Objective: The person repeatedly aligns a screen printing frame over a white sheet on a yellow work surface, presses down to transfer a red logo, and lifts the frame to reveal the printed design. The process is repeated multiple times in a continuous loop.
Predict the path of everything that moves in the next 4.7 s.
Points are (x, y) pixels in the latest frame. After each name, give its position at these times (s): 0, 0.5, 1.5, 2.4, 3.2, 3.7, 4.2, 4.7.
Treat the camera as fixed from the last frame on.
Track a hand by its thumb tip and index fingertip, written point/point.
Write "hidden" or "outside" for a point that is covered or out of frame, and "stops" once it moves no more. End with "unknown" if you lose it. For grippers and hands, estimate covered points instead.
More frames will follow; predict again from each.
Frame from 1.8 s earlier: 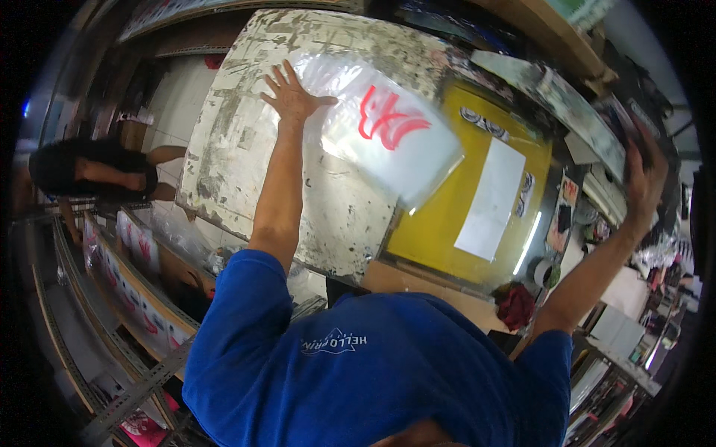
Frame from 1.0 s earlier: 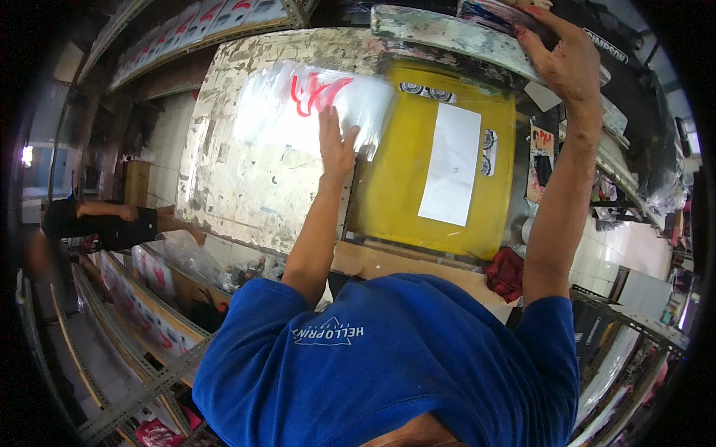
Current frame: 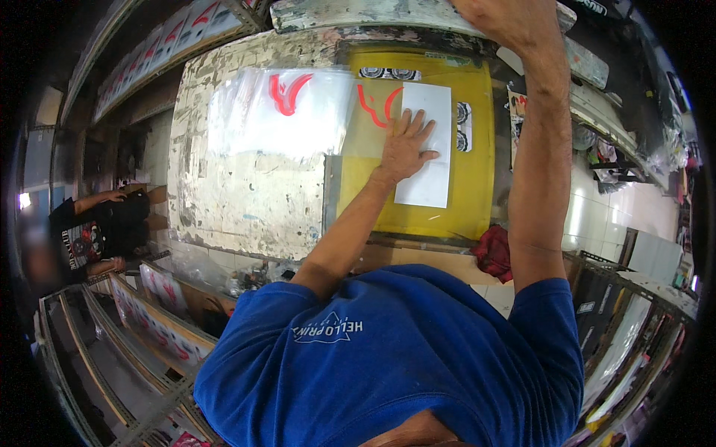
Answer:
screen printing frame: (420, 16) (429, 23) (418, 76) (417, 110) (420, 100) (421, 32) (440, 25) (460, 18)
ink-stained squeegee: hidden hidden (421, 64) (428, 78) (431, 103) hidden hidden hidden
clear plastic sheet with red logo: (397, 117) (399, 119) (390, 130) hidden hidden (401, 121) (385, 109) (274, 128)
left hand: (436, 154)/(431, 123) (442, 153)/(439, 121) (361, 128)/(298, 99) (367, 197)/(343, 175) (350, 180)/(329, 160) (348, 130)/(326, 123) (321, 129)/(320, 132) (270, 123)/(249, 117)
right hand: outside outside (436, 79)/(435, 43) (427, 87)/(417, 58) (448, 106)/(433, 72) outside outside outside

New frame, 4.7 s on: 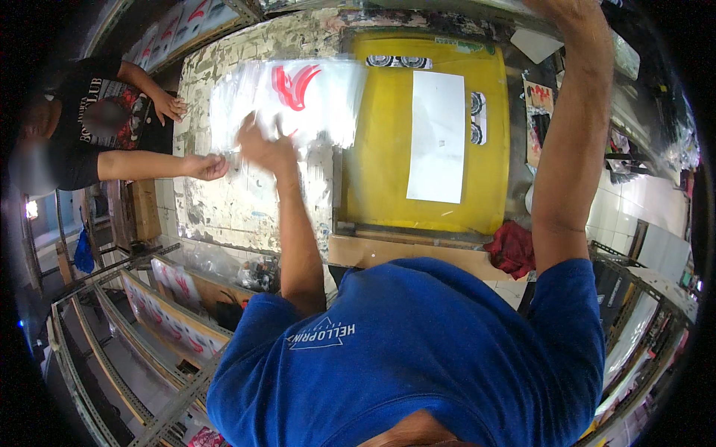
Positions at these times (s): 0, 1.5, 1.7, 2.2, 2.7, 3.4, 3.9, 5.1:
screen printing frame: (481, 9) (461, 6) (454, 3) (460, 5) (450, 20) (435, 101) (427, 104) outside
ink-stained squeegee: hidden hidden hidden hidden hidden (436, 149) (436, 33) hidden
clear plastic sheet with red logo: hidden (337, 112) (382, 121) (411, 111) (415, 112) hidden hidden (405, 110)
left hand: (275, 119)/(253, 114) (357, 134)/(352, 121) (395, 144)/(389, 120) (420, 138)/(419, 110) (421, 120)/(403, 84) (376, 189)/(353, 163) (376, 192)/(351, 167) (351, 121)/(329, 113)
right hand: outside outside outside outside outside (436, 157)/(420, 123) (433, 38)/(419, 16) outside

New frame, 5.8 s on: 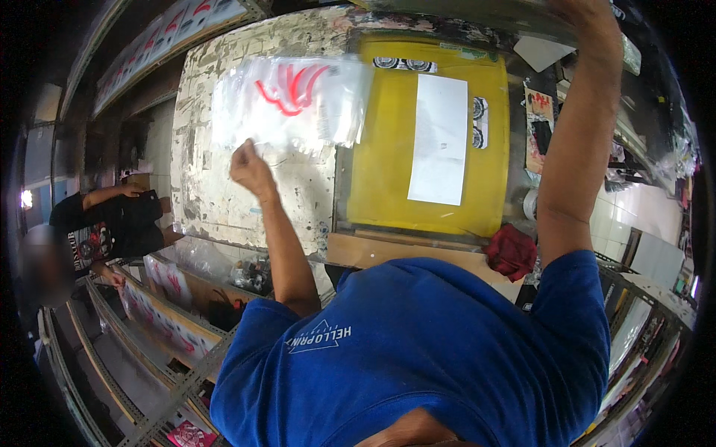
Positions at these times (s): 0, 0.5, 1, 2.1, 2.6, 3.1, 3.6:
screen printing frame: (481, 13) (484, 13) (487, 13) hidden (442, 101) (441, 103) (434, 105)
ink-stained squeegee: hidden hidden hidden hidden (451, 142) (446, 101) (445, 26)
clear plastic sheet with red logo: (293, 112) (247, 157) (247, 157) (247, 157) (247, 157) (247, 157) hidden
clear plastic sheet with red logo: hidden (321, 100) (373, 112) (417, 113) hidden hidden hidden
left hand: (247, 140)/(252, 144) (313, 127)/(300, 120) (394, 142)/(387, 124) (438, 128)/(430, 95) (376, 177)/(355, 153) (380, 191)/(357, 168) (378, 192)/(356, 168)

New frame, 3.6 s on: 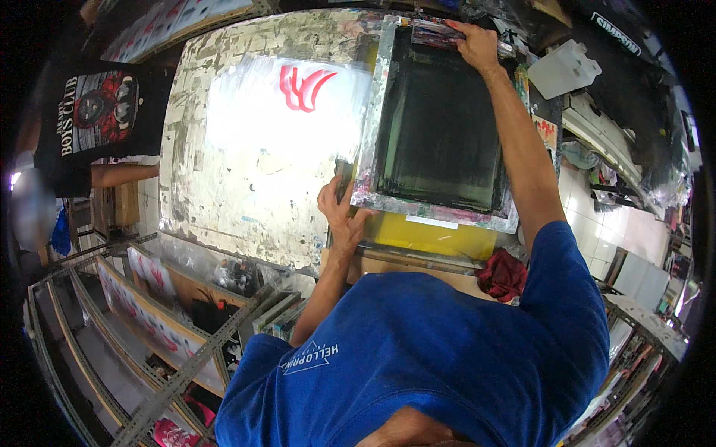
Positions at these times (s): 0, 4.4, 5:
ink-stained squeegee: (459, 40) (455, 151) (457, 91)
left hand: (375, 208)/(355, 181) (381, 188)/(346, 149) (379, 208)/(354, 181)
right hand: (456, 41)/(445, 22) (457, 156)/(454, 124) (454, 99)/(447, 67)

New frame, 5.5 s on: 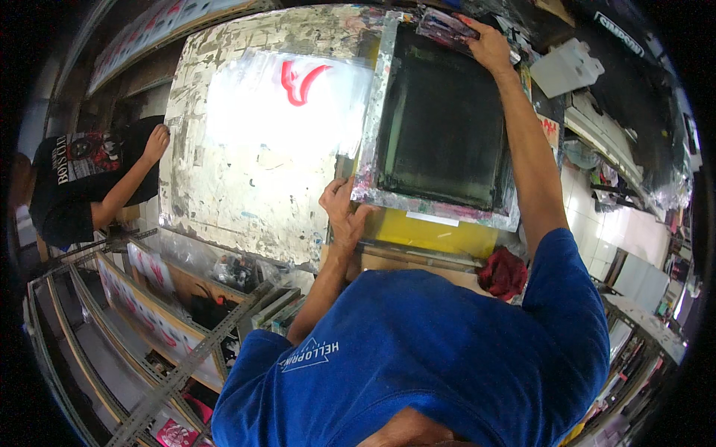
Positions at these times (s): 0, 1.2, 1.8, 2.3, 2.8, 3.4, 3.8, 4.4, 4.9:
screen printing frame: (443, 118) (529, 66) (524, 58) (520, 51) (527, 51) (527, 50) (525, 52) (489, 52) (494, 53)
clear plastic sheet with red logo: hidden (451, 144) (278, 159) (164, 120) (164, 120) (164, 120) hidden hidden hidden
clear plastic sheet with red logo: hidden (318, 102) (318, 102) (321, 101) (381, 125) (423, 126) stops
left hand: (374, 206)/(355, 178) (371, 127)/(367, 131) (228, 157)/(212, 159) (342, 125)/(336, 123) (402, 153)/(391, 131) (441, 153)/(440, 125) (444, 153)/(443, 125) (437, 143)/(422, 105) (437, 147)/(424, 112)
right hand: (462, 40)/(455, 17) outside unknown

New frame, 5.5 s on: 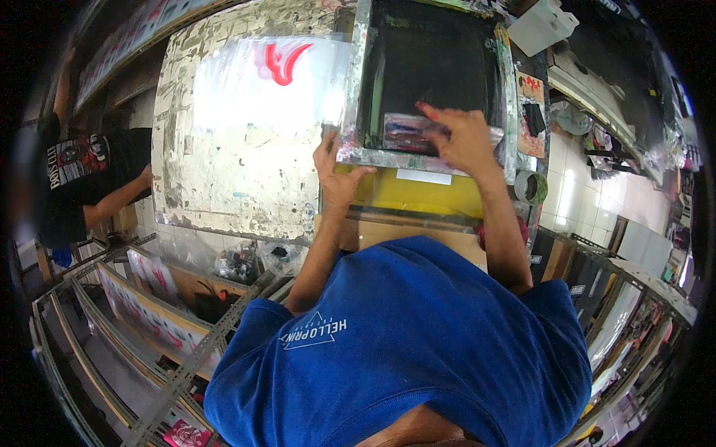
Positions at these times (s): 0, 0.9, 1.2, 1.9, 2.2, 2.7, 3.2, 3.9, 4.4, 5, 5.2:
screen printing frame: (431, 85) (423, 83) (430, 75) outside outside hidden hidden outside outside (433, 62) (428, 82)
ink-stained squeegee: (439, 134) (430, 6) (445, 70) hidden hidden hidden hidden hidden hidden (445, 75) (442, 124)
clear plastic sheet with red logo: hidden hidden hidden (402, 92) (404, 83) (259, 115) (206, 129) (206, 129) (206, 129) hidden hidden
clear plastic sheet with red logo: hidden hidden hidden (298, 82) (298, 82) (298, 82) (302, 84) (404, 97) (404, 94) hidden hidden
left hand: (369, 165)/(342, 139) (368, 177)/(341, 149) (362, 156)/(333, 134) (345, 113)/(331, 109) (345, 97)/(342, 101) (215, 143)/(207, 146) (326, 110)/(320, 104) (413, 123)/(410, 95) (420, 118)/(417, 91) (375, 122)/(327, 86) (371, 163)/(341, 132)
right hand: (427, 137)/(420, 103) (433, 10)/outside (460, 75)/(445, 39) outside outside unknown

